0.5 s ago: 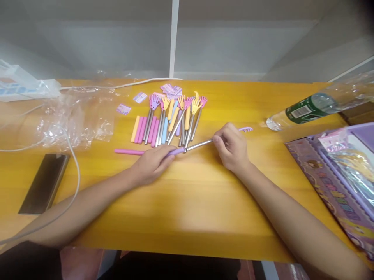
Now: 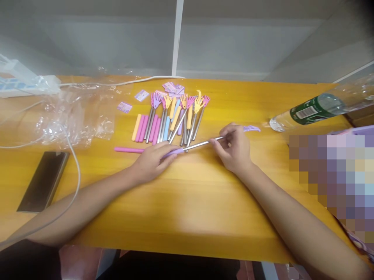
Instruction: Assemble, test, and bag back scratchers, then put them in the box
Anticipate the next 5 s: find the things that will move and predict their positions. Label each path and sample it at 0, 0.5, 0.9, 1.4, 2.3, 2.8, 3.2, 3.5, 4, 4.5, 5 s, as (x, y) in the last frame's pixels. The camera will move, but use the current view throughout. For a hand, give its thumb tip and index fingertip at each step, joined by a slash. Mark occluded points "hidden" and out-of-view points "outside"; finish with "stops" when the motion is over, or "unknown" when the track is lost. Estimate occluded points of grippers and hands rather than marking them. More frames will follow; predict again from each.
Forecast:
purple-claw telescopic back scratcher: (219, 138) (214, 143) (220, 121) (220, 141) (224, 139) (224, 140) (225, 142) (219, 148) (226, 137) (226, 142) (222, 146)
purple handle sleeve: (170, 154) (168, 157) (163, 147) (168, 157) (174, 154) (176, 154) (177, 155) (178, 156) (187, 153) stops
left hand: (177, 155)/(182, 151) (177, 157)/(185, 149) (172, 147)/(178, 139) (176, 158)/(180, 154) (176, 157)/(179, 153) (175, 156)/(183, 154) (174, 157)/(184, 153) (175, 158)/(183, 155) (177, 160)/(179, 159) (175, 159)/(177, 161) (175, 160)/(176, 162)
right hand: (210, 140)/(220, 139) (205, 147)/(220, 149) (220, 146)/(224, 149) (223, 132)/(233, 148) (225, 130)/(232, 149) (226, 129)/(235, 147) (227, 132)/(232, 151) (221, 139)/(224, 158) (231, 125)/(236, 145) (231, 130)/(234, 150) (226, 136)/(227, 156)

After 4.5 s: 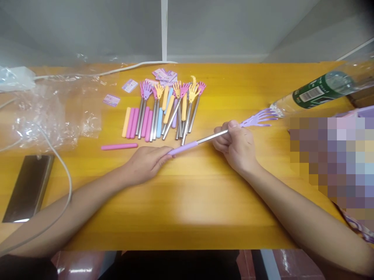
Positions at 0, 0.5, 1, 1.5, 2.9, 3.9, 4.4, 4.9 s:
purple-claw telescopic back scratcher: (224, 133) (220, 138) (219, 138) (207, 143) (200, 151) (191, 151) stops
purple handle sleeve: (181, 149) (181, 150) (181, 152) (176, 156) (173, 159) (168, 160) stops
left hand: (170, 156)/(173, 157) (170, 156)/(172, 157) (172, 159)/(171, 160) (174, 160)/(176, 163) (171, 162)/(172, 159) (174, 163)/(173, 160) (174, 161)/(171, 157) (174, 159)/(168, 166)
right hand: (229, 120)/(232, 141) (224, 127)/(225, 148) (221, 128)/(223, 148) (211, 136)/(218, 151) (203, 142)/(209, 160) (203, 142)/(205, 156) (199, 146)/(209, 148) (205, 139)/(212, 156)

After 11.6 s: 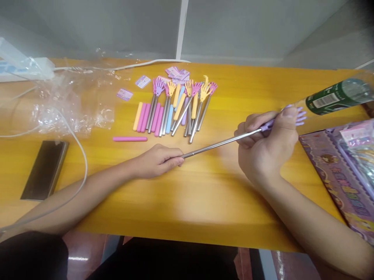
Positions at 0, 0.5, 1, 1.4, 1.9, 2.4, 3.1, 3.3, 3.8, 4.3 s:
purple-claw telescopic back scratcher: (231, 140) (232, 142) (235, 144) (226, 143) (216, 150) (219, 156) (216, 134) (217, 134) (217, 135) (226, 129)
left hand: (183, 161)/(174, 168) (185, 164)/(174, 172) (187, 163)/(178, 176) (190, 163)/(183, 176) (185, 168)/(178, 177) (193, 172)/(185, 187) (185, 155)/(175, 165) (185, 156)/(174, 167) (186, 158)/(176, 167) (191, 154)/(176, 166)
right hand: (304, 99)/(256, 133) (303, 101)/(257, 133) (306, 98)/(262, 136) (281, 100)/(252, 135) (262, 109)/(243, 138) (267, 111)/(245, 142) (235, 108)/(238, 115) (234, 110)/(238, 117) (235, 108)/(232, 118) (256, 95)/(253, 109)

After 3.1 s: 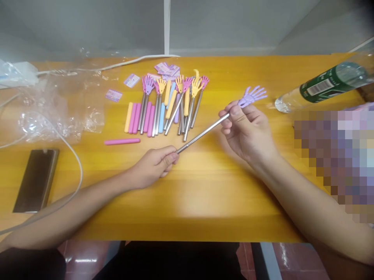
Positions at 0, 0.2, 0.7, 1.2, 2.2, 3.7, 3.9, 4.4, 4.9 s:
purple-claw telescopic back scratcher: (207, 131) (208, 131) (209, 132) (217, 126) (232, 138) (223, 149) (216, 151) (224, 147) (223, 153)
left hand: (178, 154)/(169, 166) (178, 156)/(169, 168) (180, 157)/(171, 167) (184, 154)/(170, 166) (184, 165)/(171, 176) (187, 171)/(176, 184) (190, 169)/(178, 184) (190, 172)/(176, 184) (191, 172)/(175, 184)
right hand: (225, 102)/(229, 110) (224, 105)/(229, 111) (225, 103)/(224, 113) (245, 88)/(243, 102) (311, 60)/(303, 105) (280, 92)/(254, 133) (255, 101)/(238, 138) (289, 72)/(277, 112) (298, 78)/(278, 123)

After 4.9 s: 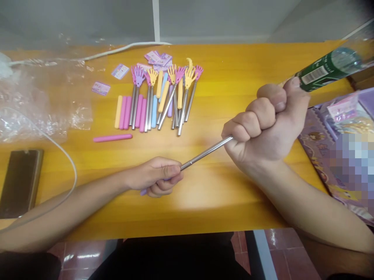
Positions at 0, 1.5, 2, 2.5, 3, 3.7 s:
purple-claw telescopic back scratcher: (217, 146) (195, 161) (189, 141) (189, 143) (188, 145) (184, 147)
left hand: (185, 167)/(170, 181) (189, 167)/(176, 182) (180, 155)/(169, 169) (176, 152)/(164, 167) (176, 154)/(163, 169) (179, 155)/(166, 167)
right hand: (295, 64)/(272, 113) (235, 105)/(221, 138) (219, 107)/(229, 128) (214, 114)/(223, 132) (209, 114)/(217, 136) (199, 130)/(210, 150)

